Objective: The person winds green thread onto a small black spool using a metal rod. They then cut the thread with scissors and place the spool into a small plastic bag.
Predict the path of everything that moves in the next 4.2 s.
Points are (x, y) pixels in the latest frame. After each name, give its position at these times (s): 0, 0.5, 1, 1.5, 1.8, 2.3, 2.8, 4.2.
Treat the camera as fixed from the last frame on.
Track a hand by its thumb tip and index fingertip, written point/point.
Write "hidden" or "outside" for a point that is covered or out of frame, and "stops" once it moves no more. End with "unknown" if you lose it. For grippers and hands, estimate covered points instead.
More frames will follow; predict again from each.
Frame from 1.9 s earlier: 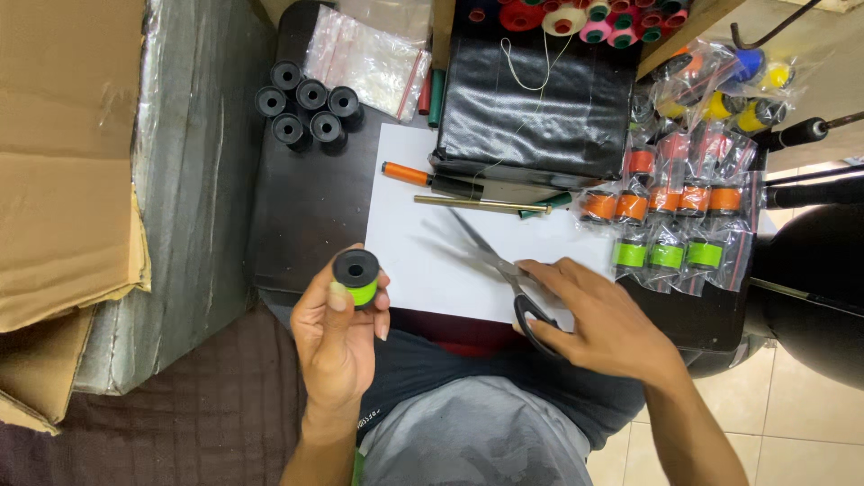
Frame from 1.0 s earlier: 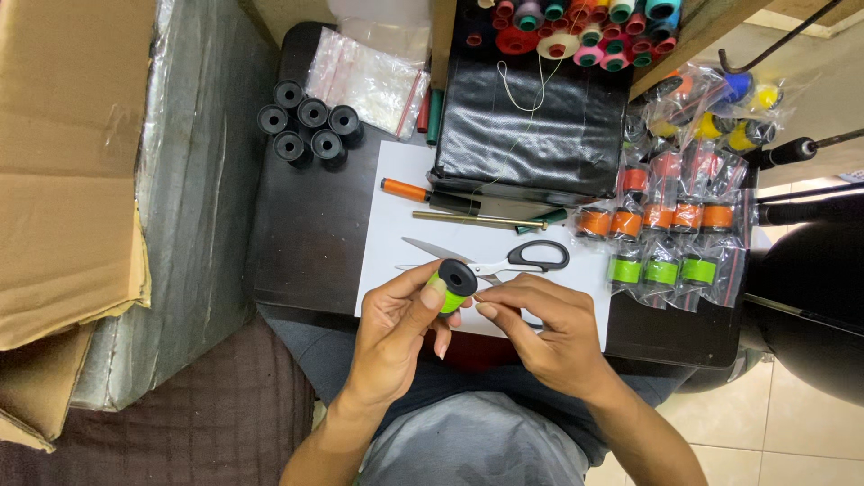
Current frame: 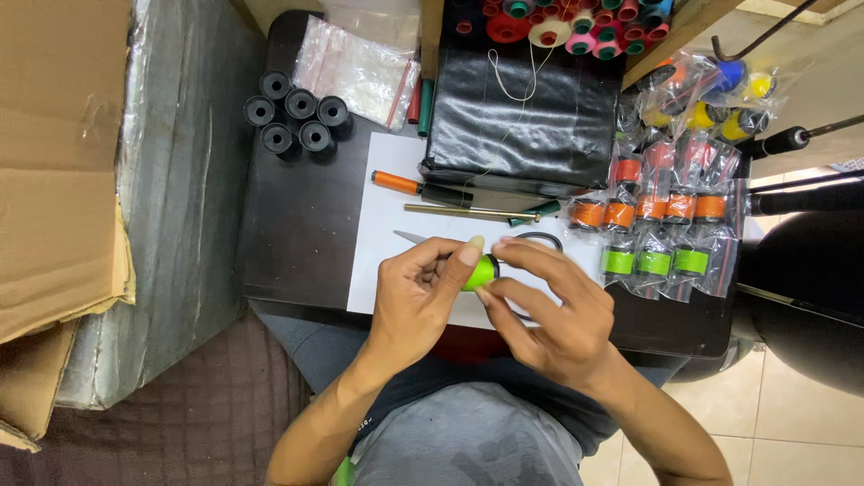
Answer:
black spool of green thread: (477, 271) (490, 264) (490, 275) (498, 278) (521, 263) (538, 252) stops
left hand: (480, 248)/(489, 255) (510, 288)/(503, 253) (498, 293)/(496, 225) (496, 301)/(486, 232) (454, 249)/(447, 198) (402, 128)/(391, 99) (383, 129)/(382, 117) (425, 187)/(414, 161)
right hand: (486, 280)/(489, 284) (507, 269)/(513, 268) (502, 283)/(517, 281) (502, 294)/(518, 251) (518, 273)/(528, 244) (537, 263)/(551, 239) (538, 262)/(569, 235) (533, 263)/(559, 241)

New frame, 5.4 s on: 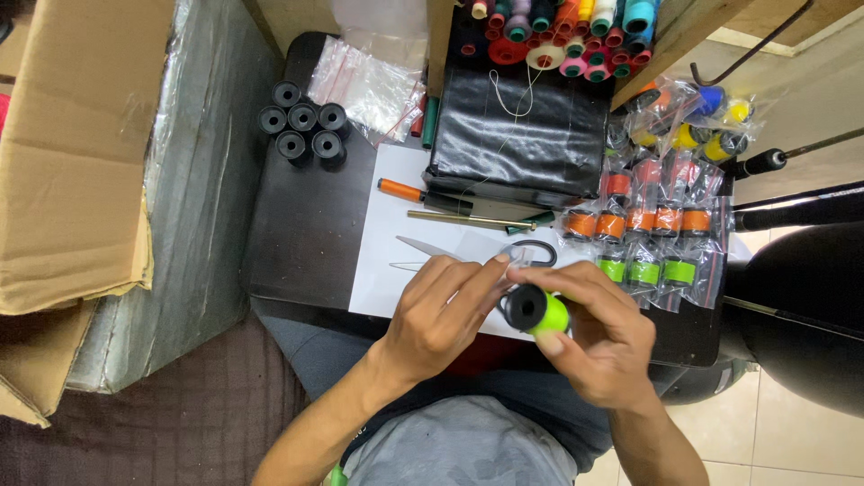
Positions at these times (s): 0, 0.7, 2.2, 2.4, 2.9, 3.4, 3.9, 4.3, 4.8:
black spool of green thread: (537, 312) (538, 293) (521, 295) (512, 306) (514, 292) (528, 284) (533, 273) (532, 277) (516, 291)
small clear zip bag: (494, 266) (497, 271) (486, 300) (484, 290) (494, 309) (501, 293) (504, 284) (497, 283) (478, 324)
left hand: (502, 279)/(502, 257) (499, 273)/(500, 256) (501, 306)/(507, 250) (499, 306)/(501, 238) (513, 327)/(523, 234) (511, 307)/(509, 230) (522, 280)/(498, 230) (514, 289)/(490, 223) (492, 303)/(488, 300)
right hand: (538, 332)/(529, 278) (540, 308)/(537, 264) (528, 300)/(515, 268) (516, 316)/(507, 280) (516, 304)/(513, 266) (527, 298)/(537, 254) (535, 285)/(556, 251) (532, 289)/(548, 252) (513, 303)/(522, 267)

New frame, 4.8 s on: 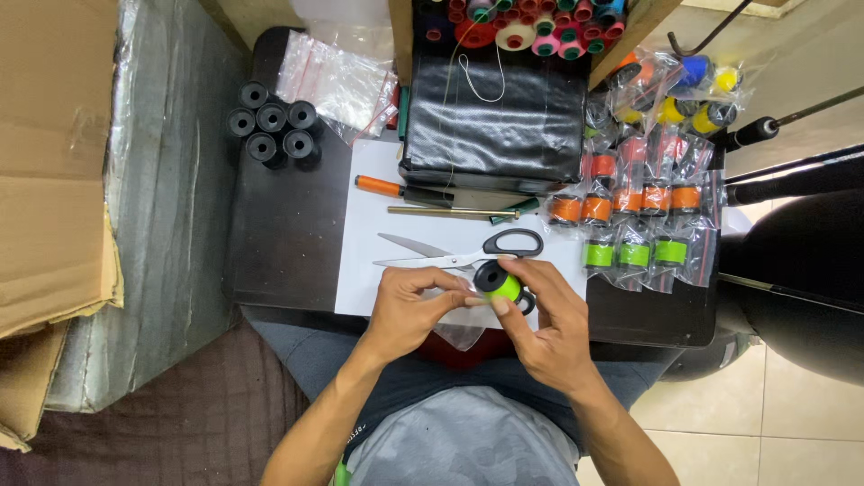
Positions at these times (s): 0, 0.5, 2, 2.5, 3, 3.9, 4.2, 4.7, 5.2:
black spool of green thread: (498, 283) (495, 297) (499, 299) (500, 300) (492, 300) (490, 300) (483, 300) (479, 321) (494, 308)
small clear zip bag: (463, 319) (463, 337) (465, 340) (463, 338) (463, 333) (470, 341) (474, 336) (478, 325) (494, 305)
left hand: (478, 296)/(473, 294) (468, 305)/(472, 281) (477, 308)/(485, 297) (488, 327)/(477, 282) (483, 318)/(472, 273) (483, 316)/(478, 273) (488, 314)/(485, 275) (491, 309)/(485, 273) (495, 299)/(499, 280)
right hand: (496, 296)/(504, 259) (495, 311)/(493, 276) (502, 316)/(503, 280) (504, 317)/(503, 279) (498, 319)/(499, 270) (492, 323)/(487, 284) (494, 322)/(486, 293) (497, 318)/(495, 298) (511, 291)/(512, 276)

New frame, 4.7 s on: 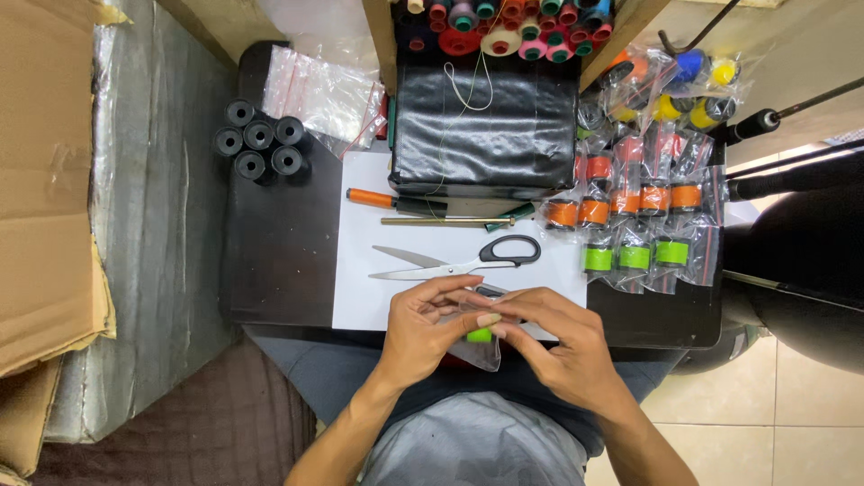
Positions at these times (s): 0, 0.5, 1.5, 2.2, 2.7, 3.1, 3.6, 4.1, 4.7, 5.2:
black spool of green thread: (478, 331) (492, 317) (478, 322) (488, 323) (484, 323) (473, 330) (484, 343) (487, 332) (471, 352) (479, 358)
small clear zip bag: (477, 335) (492, 315) (490, 303) (493, 307) (492, 316) (485, 324) (491, 338) (489, 336) (486, 345) (496, 341)
left hand: (490, 318)/(483, 280) (493, 308)/(497, 288) (488, 287)/(482, 274) (498, 330)/(485, 304) (481, 316)/(484, 301) (465, 317)/(468, 307) (484, 334)/(493, 329) (484, 341)/(492, 337) (463, 326)/(469, 329) (472, 316)/(480, 315)
right hand: (495, 328)/(492, 308) (509, 300)/(508, 286) (494, 307)/(496, 263) (521, 291)/(520, 278) (516, 311)/(518, 297) (515, 318)/(516, 314) (496, 334)/(495, 325) (495, 344)/(498, 342) (518, 336)/(528, 341) (537, 340)/(540, 298)

